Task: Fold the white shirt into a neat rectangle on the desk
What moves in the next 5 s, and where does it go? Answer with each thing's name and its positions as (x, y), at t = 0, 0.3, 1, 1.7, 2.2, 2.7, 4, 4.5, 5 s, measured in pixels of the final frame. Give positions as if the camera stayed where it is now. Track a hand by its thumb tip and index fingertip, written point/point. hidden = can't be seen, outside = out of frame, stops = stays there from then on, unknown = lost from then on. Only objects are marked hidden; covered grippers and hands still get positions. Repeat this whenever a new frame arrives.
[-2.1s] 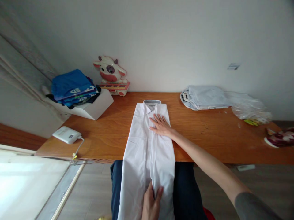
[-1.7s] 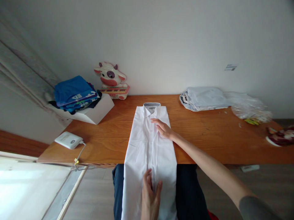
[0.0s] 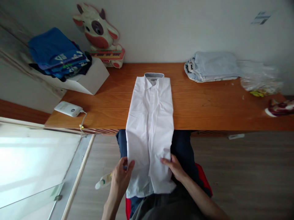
white collared shirt: (150, 131) (154, 134) (155, 134) (157, 133) (157, 134) (158, 120) (155, 95) stops
left hand: (133, 160)/(130, 159) (141, 168)/(135, 162) (167, 169)/(164, 158) (142, 169)/(149, 167) (140, 172)/(149, 171) (132, 112)/(134, 110) (140, 102)/(138, 95) (138, 108)/(136, 102) (136, 123)/(133, 120)
right hand: (163, 157)/(162, 153) (177, 171)/(175, 159) (177, 172)/(175, 167) (190, 172)/(184, 170) (176, 169)/(168, 169) (179, 104)/(176, 99) (172, 101)/(174, 89) (174, 105)/(175, 94) (180, 116)/(180, 110)

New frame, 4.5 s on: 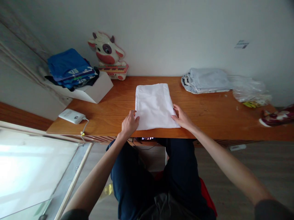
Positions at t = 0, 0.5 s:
left hand: (138, 117)/(136, 111) (136, 131)/(133, 128)
right hand: (172, 114)/(173, 104) (178, 125)/(178, 119)

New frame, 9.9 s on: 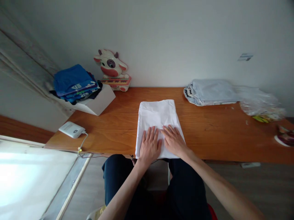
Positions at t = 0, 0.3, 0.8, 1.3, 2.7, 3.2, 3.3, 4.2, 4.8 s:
left hand: (160, 141)/(159, 129) (166, 142)/(160, 129) (166, 135)/(159, 123) (160, 138)/(157, 126) (158, 137)/(154, 126) (158, 137)/(154, 127) (158, 137)/(154, 127) (153, 134)/(154, 127) (140, 148)/(146, 142)
right hand: (164, 138)/(159, 129) (148, 124)/(144, 116) (148, 108)/(146, 104) (163, 138)/(161, 127) (163, 138)/(160, 126) (163, 138)/(161, 127) (164, 137)/(161, 127) (163, 138)/(161, 127) (179, 142)/(174, 131)

